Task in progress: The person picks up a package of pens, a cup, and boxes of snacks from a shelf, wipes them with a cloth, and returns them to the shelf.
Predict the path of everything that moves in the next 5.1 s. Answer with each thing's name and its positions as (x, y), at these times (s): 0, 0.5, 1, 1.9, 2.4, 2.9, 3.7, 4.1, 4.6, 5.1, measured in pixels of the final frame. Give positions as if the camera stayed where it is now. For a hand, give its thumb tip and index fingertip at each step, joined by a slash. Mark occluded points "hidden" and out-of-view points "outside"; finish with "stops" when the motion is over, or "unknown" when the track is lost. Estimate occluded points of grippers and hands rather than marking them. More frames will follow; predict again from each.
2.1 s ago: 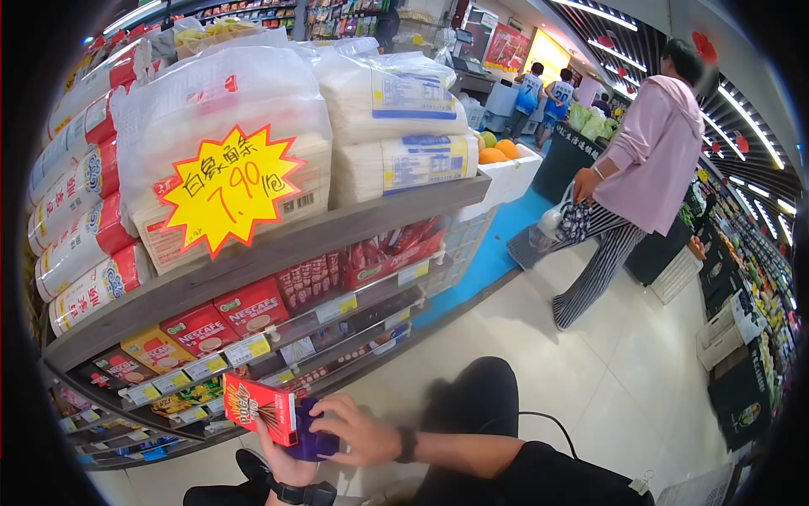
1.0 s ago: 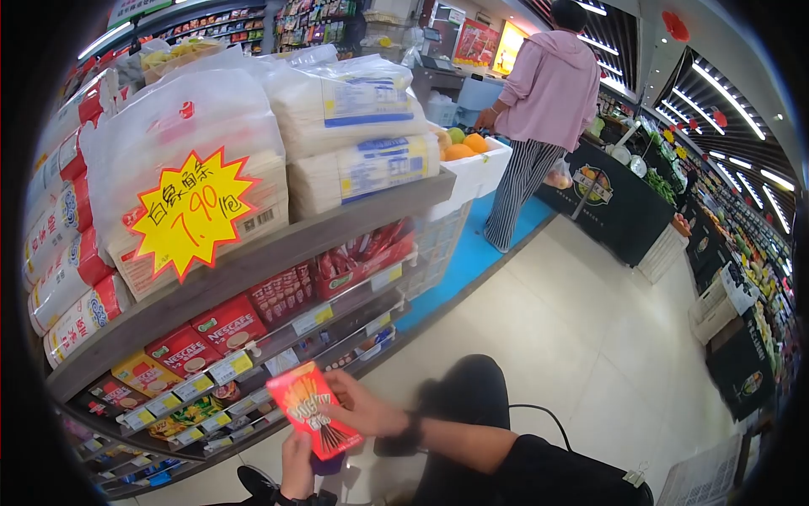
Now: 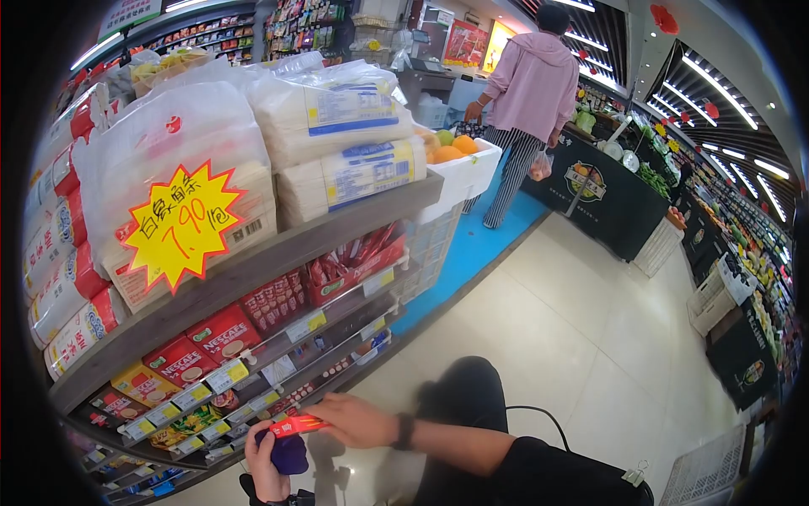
red Pocky box: (298, 425) (313, 418) (262, 406) (237, 395) stops
purple cloth: (289, 454) (275, 447) (195, 450) (196, 448) (280, 426) (324, 417) (326, 411) (306, 414) (294, 417) (294, 418)
left hand: (267, 432)/(269, 422) (260, 434)/(258, 428) (173, 442)/(170, 431) (178, 440)/(175, 429) (259, 432)/(251, 404) (256, 410)/(248, 395) outside outside outside outside
right hand: (325, 431)/(307, 408) (330, 421)/(322, 408) (280, 409)/(265, 396) (247, 390)/(254, 384) (278, 426)/(267, 407) (330, 415)/(312, 394) (329, 411)/(320, 388) (309, 415)/(300, 394) (298, 421)/(286, 397) (297, 419)/(288, 398)

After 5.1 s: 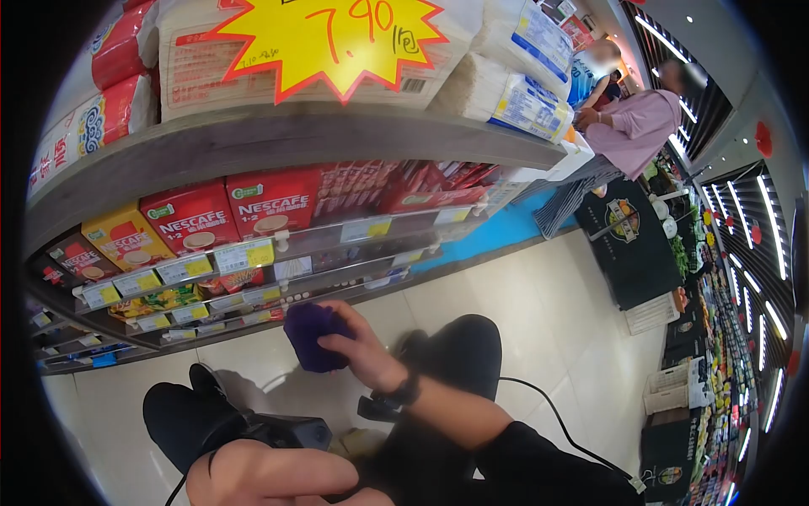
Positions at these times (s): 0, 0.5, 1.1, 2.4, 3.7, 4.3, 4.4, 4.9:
purple cloth: (316, 336) (317, 336) (339, 360) (321, 359) (288, 366) (300, 340) (321, 362) (335, 385)
left hand: outside (461, 485)/(473, 480) (344, 363)/(331, 323) (317, 361)/(306, 350) (260, 340)/(246, 316) (245, 322)/(221, 305) (298, 357)/(284, 336) (341, 385)/(330, 340)
right hand: (321, 339)/(316, 309) (319, 341)/(316, 307) (345, 352)/(326, 327) (341, 378)/(334, 338) (346, 387)/(340, 369) (344, 351)/(326, 353) (338, 338)/(312, 343) (340, 387)/(320, 354)

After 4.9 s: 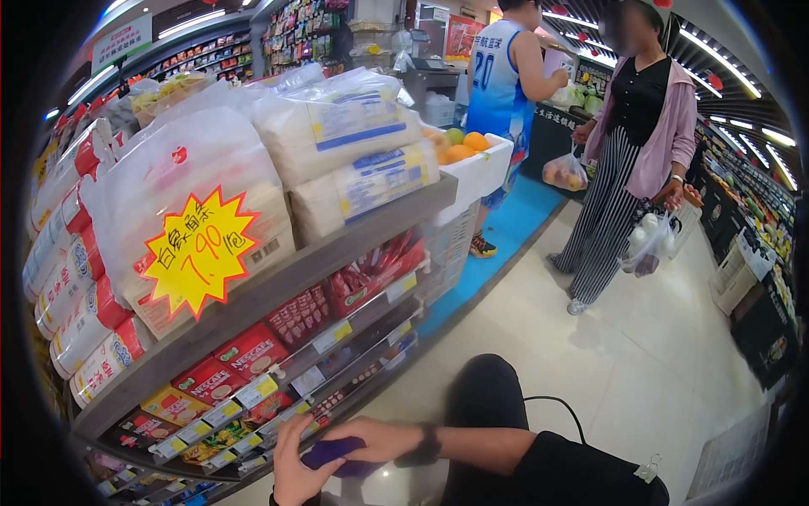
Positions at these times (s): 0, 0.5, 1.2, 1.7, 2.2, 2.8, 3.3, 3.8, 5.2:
purple cloth: (338, 457) (337, 453) (352, 438) (352, 435) (371, 440) (376, 440) (377, 442) (389, 465) (382, 457)
left hand: (339, 455)/(317, 427) (329, 458)/(326, 448) (335, 441)/(341, 427) (310, 433)/(313, 416) (302, 369)/(300, 361) (307, 372)/(294, 363) (329, 387)/(321, 373) (385, 453)/(380, 444) (299, 352)/(291, 349)
right hand: (345, 458)/(324, 439) (347, 468)/(332, 455) (363, 443)/(341, 426) (373, 421)/(351, 410) (373, 433)/(360, 425) (377, 433)/(365, 425) (376, 437)/(366, 429) (389, 463)/(373, 454) (383, 460)/(375, 454)

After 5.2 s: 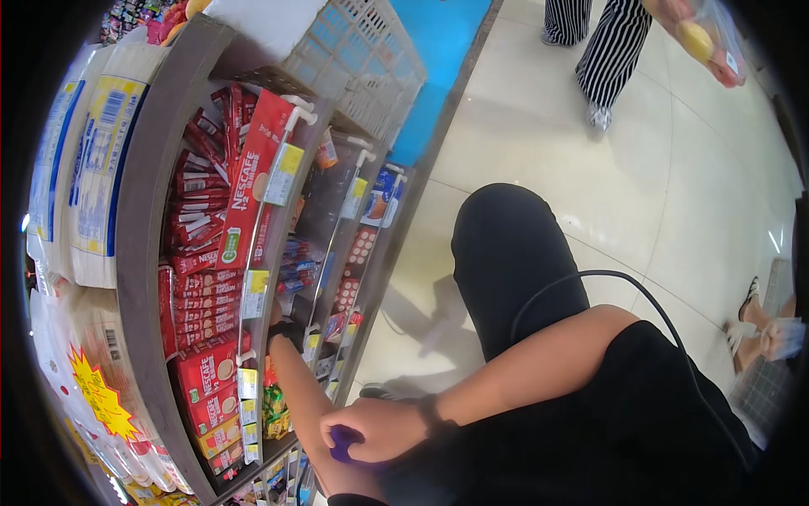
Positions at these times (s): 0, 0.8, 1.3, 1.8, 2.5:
purple cloth: (348, 444) (349, 446) (354, 424) (297, 438) (315, 433)
white Pocky box: hidden (288, 320) (277, 475) (258, 493) (294, 480)
left hand: (274, 292)/(268, 292) (290, 326)/(278, 320) (310, 465)/(270, 434) (275, 455)/(281, 411) (295, 432)/(309, 404)
right hand: (347, 450)/(339, 442) (344, 449)/(332, 438) (332, 423)/(324, 394) (302, 439)/(283, 427) (345, 442)/(305, 445)

